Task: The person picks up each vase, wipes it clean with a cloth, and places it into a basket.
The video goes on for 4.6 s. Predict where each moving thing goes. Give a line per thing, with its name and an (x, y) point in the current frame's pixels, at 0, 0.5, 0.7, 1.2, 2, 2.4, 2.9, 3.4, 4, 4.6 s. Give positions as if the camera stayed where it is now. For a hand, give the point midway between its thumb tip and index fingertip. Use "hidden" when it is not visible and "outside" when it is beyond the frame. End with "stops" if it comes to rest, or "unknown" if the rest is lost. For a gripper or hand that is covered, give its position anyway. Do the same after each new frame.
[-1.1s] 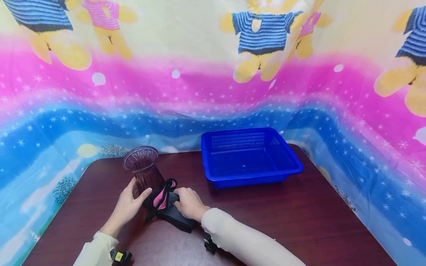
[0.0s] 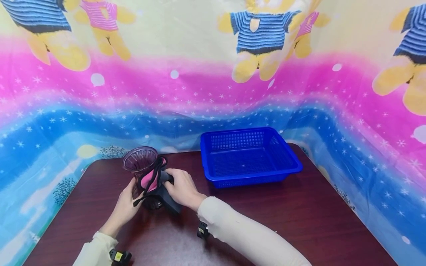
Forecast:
dark gray and pink cloth: (158, 185) (161, 189) (164, 193) (168, 203) (168, 196) (162, 187) (158, 181) (163, 189) (169, 200) (169, 199)
right hand: (164, 181) (167, 185) (170, 190) (174, 201) (173, 191) (168, 181) (164, 176) (169, 186) (174, 198) (174, 195)

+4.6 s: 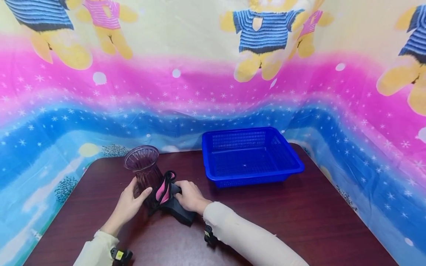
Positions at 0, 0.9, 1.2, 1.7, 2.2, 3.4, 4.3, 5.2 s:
dark gray and pink cloth: (170, 198) (159, 181) (159, 182) (167, 194) (171, 201) stops
right hand: (175, 194) (168, 179) (167, 179) (173, 190) (176, 199) stops

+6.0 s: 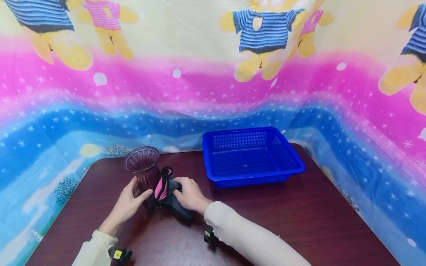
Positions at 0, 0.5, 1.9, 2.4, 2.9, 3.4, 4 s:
dark gray and pink cloth: (168, 194) (159, 184) (168, 203) (170, 198) (163, 187) (159, 184) (166, 193)
right hand: (173, 188) (166, 179) (176, 202) (175, 195) (169, 182) (166, 181) (172, 191)

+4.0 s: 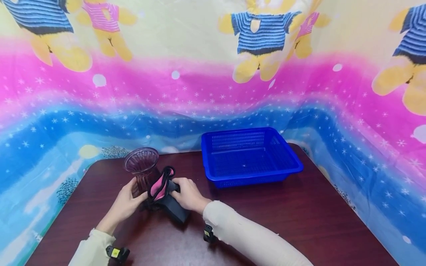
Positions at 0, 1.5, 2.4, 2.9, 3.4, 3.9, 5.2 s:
dark gray and pink cloth: (165, 194) (160, 188) (165, 193) (169, 202) (169, 204) (164, 193) (162, 191)
right hand: (171, 191) (167, 182) (170, 189) (175, 200) (175, 201) (170, 187) (169, 187)

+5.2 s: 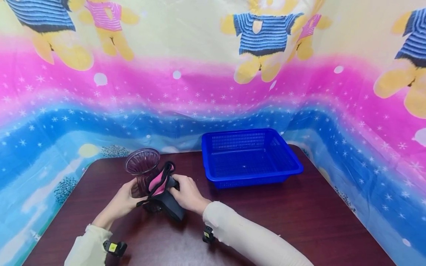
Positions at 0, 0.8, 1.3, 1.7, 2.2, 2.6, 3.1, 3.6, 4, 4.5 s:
dark gray and pink cloth: (162, 191) (170, 202) (170, 202) (170, 204) (171, 204) (170, 203) (164, 189) (160, 184) (165, 190) (171, 201)
right hand: (169, 187) (176, 200) (176, 200) (176, 200) (176, 200) (176, 197) (169, 184) (166, 180) (171, 188) (175, 198)

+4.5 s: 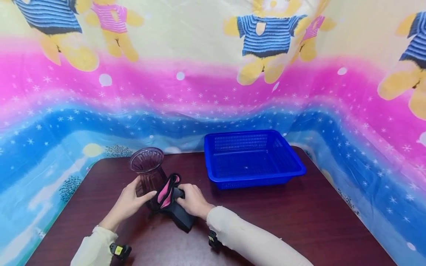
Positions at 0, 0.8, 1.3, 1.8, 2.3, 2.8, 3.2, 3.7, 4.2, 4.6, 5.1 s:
dark gray and pink cloth: (173, 201) (172, 198) (165, 188) (163, 185) (168, 192) (173, 199) (173, 201) (169, 193) (163, 184) (165, 188) (172, 198)
right hand: (177, 198) (177, 193) (170, 181) (170, 181) (175, 189) (178, 196) (178, 197) (174, 187) (169, 179) (172, 185) (177, 194)

